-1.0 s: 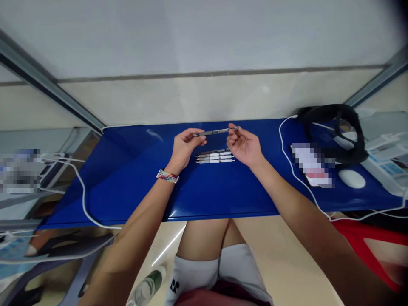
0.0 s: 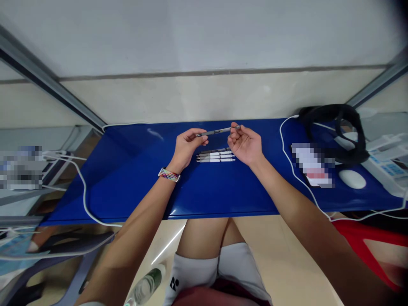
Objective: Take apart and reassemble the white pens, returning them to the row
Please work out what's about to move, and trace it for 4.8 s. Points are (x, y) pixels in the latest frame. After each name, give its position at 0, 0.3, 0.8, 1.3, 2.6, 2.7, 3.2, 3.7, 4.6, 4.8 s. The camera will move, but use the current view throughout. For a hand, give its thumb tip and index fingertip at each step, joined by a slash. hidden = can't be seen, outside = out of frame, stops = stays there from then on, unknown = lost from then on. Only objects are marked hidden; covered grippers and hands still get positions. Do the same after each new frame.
dark grey pen: (217, 132) (215, 130) (215, 139) (216, 144) (215, 147) stops
left hand: (208, 138)/(205, 133) (206, 137)/(203, 132) (206, 140)/(207, 139) (207, 145)/(207, 145) (204, 143)/(207, 145) (202, 139)/(205, 142) (196, 135)/(200, 137) (198, 135)/(203, 137) (194, 132)/(200, 138) (189, 131)/(196, 137)
right hand: (238, 126)/(233, 125) (238, 122)/(228, 125) (228, 140)/(224, 139) (228, 144)/(224, 144) (229, 145)/(228, 147) (229, 142)/(226, 143) (231, 136)/(227, 133) (230, 137)/(226, 134) (222, 136)/(218, 141) (210, 158)/(210, 164)

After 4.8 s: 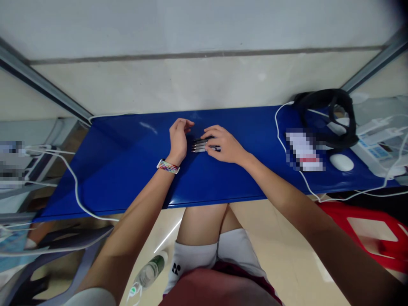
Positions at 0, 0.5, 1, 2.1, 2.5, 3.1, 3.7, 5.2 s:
white pen with grey grip: (207, 150) (209, 155) (207, 150) (214, 123) (210, 122) (210, 123) (213, 121) (211, 116)
left hand: (183, 120)/(191, 126) (183, 119)/(188, 125) (186, 116)/(190, 124) (198, 121)/(196, 130) (200, 123)/(198, 123) (202, 125)/(198, 125) (198, 122)/(197, 131) (194, 119)/(189, 117)
right hand: (206, 147)/(206, 153) (204, 156)/(207, 157) (207, 153)/(207, 154) (222, 122)/(221, 120) (221, 122)/(221, 121) (221, 121)/(220, 120) (225, 119)/(224, 118) (235, 114)/(233, 111)

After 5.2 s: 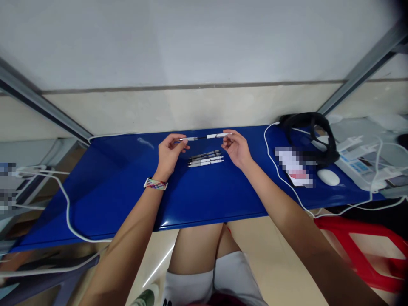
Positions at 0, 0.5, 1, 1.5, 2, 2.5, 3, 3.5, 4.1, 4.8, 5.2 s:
left hand: (189, 140)/(185, 138) (186, 141)/(183, 138) (187, 141)/(183, 139) (186, 139)/(183, 141) (186, 137)/(183, 144) (190, 139)/(187, 149) (187, 136)/(185, 157) (194, 142)/(192, 141) (190, 141)/(192, 140) (194, 145)/(193, 142) (195, 144)/(193, 144)
right hand: (227, 135)/(225, 132) (228, 137)/(226, 133) (233, 136)/(232, 133) (235, 135)/(233, 133) (236, 135)/(233, 133) (227, 137)/(225, 135) (216, 142)/(215, 140) stops

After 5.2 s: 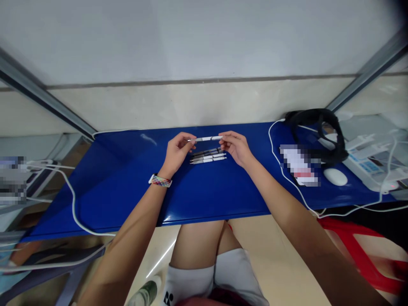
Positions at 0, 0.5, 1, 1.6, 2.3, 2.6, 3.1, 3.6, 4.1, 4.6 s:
right hand: (221, 137)/(220, 136) (222, 138)/(220, 135) (224, 136)/(222, 134) (228, 129)/(224, 131) (228, 130)/(225, 130) (228, 128)/(225, 132) (230, 128)/(225, 130) (230, 128)/(229, 128) (229, 129)/(227, 129) (230, 132)/(227, 129)

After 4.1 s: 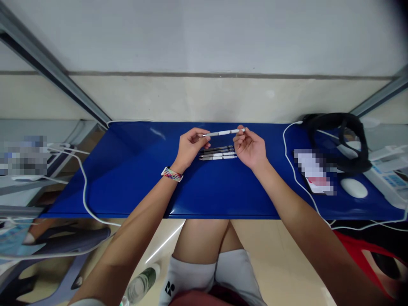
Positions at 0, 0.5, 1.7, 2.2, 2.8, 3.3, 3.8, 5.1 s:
white pen with grey grip: (223, 133) (223, 133) (224, 132) (224, 133) (217, 137) (218, 143) stops
left hand: (212, 138)/(209, 135) (211, 138)/(209, 134) (211, 137)/(208, 134) (211, 138)/(209, 135) (207, 138)/(207, 136) (208, 145)/(209, 145) (206, 147)/(209, 147) (205, 132)/(209, 138)
right hand: (243, 127)/(240, 127) (244, 130)/(241, 127) (247, 127)/(241, 127) (246, 126)/(240, 127) (229, 137)/(227, 134) (230, 143)/(224, 144) (230, 144)/(225, 145) (227, 142)/(222, 142)

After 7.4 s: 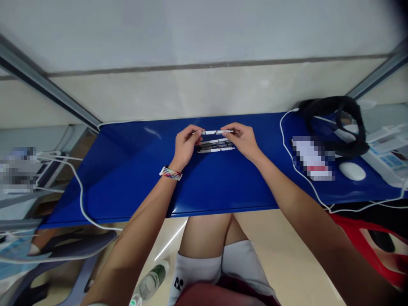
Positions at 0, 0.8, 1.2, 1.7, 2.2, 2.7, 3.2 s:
left hand: (203, 129)/(205, 133) (208, 134)/(204, 132) (209, 139)/(202, 121) (210, 138)/(204, 129) (203, 127)/(202, 142) (201, 131)/(198, 128) (200, 130)/(197, 128)
right hand: (222, 133)/(221, 131) (225, 128)/(225, 126) (226, 128)/(226, 125) (227, 128)/(227, 125) (229, 126)/(229, 123) (236, 122)/(237, 114) (242, 122)/(242, 117)

